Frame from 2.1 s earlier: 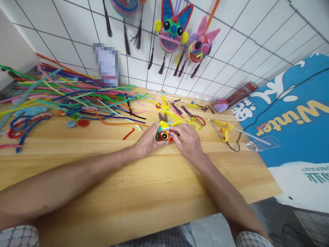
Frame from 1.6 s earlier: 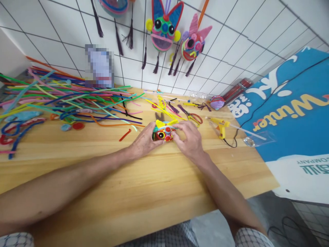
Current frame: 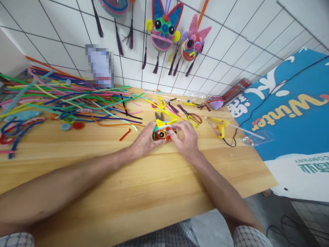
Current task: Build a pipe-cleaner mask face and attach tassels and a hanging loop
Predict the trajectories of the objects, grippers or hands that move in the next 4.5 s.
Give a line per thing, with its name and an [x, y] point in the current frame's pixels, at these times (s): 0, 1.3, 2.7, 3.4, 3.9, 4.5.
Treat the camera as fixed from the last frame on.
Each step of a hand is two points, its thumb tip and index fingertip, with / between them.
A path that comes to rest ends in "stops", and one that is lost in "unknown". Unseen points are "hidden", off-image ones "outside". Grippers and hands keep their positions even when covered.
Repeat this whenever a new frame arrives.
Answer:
left hand: [165, 139]/[160, 130] [173, 126]/[162, 110] unknown
right hand: [172, 130]/[172, 127] [175, 128]/[173, 126] [172, 126]/[171, 124] [172, 126]/[168, 125] [171, 128]/[166, 126] [168, 130]/[165, 125]

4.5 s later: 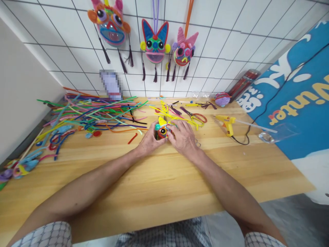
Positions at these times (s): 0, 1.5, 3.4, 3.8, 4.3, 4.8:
right hand: [168, 132]/[165, 127] [165, 138]/[164, 127] [172, 133]/[172, 128] [171, 133]/[171, 128] [170, 133]/[169, 125] [170, 133]/[167, 125]

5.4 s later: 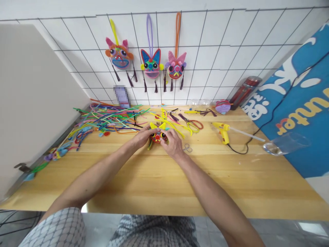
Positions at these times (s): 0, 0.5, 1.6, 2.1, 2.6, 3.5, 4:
left hand: [161, 129]/[159, 128] [157, 128]/[157, 127] [155, 140]/[154, 132] [151, 133]/[152, 134] [152, 133]/[152, 134] [152, 138]/[152, 131] unknown
right hand: [161, 138]/[160, 130] [162, 138]/[160, 130] [165, 137]/[170, 127] [169, 130]/[170, 129] [168, 131]/[169, 131] [168, 134]/[170, 129] [162, 140]/[168, 125]

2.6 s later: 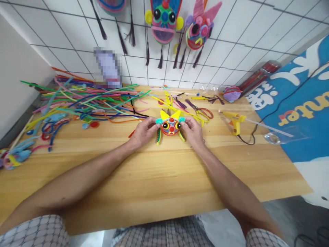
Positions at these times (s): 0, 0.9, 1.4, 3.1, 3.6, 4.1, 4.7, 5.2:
right hand: [181, 122]/[180, 121] [181, 125]/[182, 119] [174, 132]/[180, 114] unknown

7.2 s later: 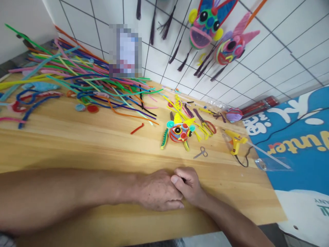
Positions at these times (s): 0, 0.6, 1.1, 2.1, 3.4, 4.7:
dark purple tassel: hidden hidden hidden hidden [209, 108] [185, 168]
left hand: [180, 207]/[173, 200] [179, 204]/[172, 202] [179, 205]/[176, 203] [183, 205]/[169, 204] [180, 205]/[169, 203] [188, 173]/[179, 182]
right hand: [172, 176]/[185, 185] [172, 176]/[185, 184] [171, 177]/[184, 185] [195, 160]/[199, 172] [209, 106]/[207, 109] [204, 165]/[206, 157]

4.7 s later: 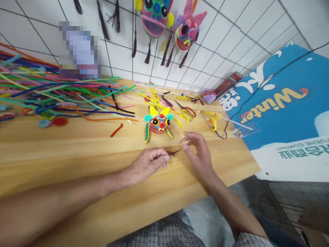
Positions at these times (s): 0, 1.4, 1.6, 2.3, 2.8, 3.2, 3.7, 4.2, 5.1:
dark purple tassel: [169, 154] [171, 167] [170, 164] [169, 161] [170, 154] [176, 151] [183, 105] hidden hidden
dark purple tassel: [168, 103] [168, 103] [168, 103] [168, 103] [168, 103] [168, 103] [168, 103] [167, 101] [192, 105]
left hand: [171, 156]/[166, 167] [169, 163]/[167, 171] [168, 162]/[164, 171] [167, 155]/[164, 160] [171, 156]/[168, 158] [172, 159]/[166, 162] [170, 164]/[167, 170] [168, 166]/[166, 171] [170, 163]/[169, 167]
right hand: [183, 147]/[185, 139] [164, 171]/[162, 159] [170, 164]/[171, 164] [171, 163]/[173, 166] [171, 149]/[173, 151] [188, 134]/[189, 137] [183, 101]/[182, 101] [171, 101]/[171, 103] [196, 104]/[197, 109]

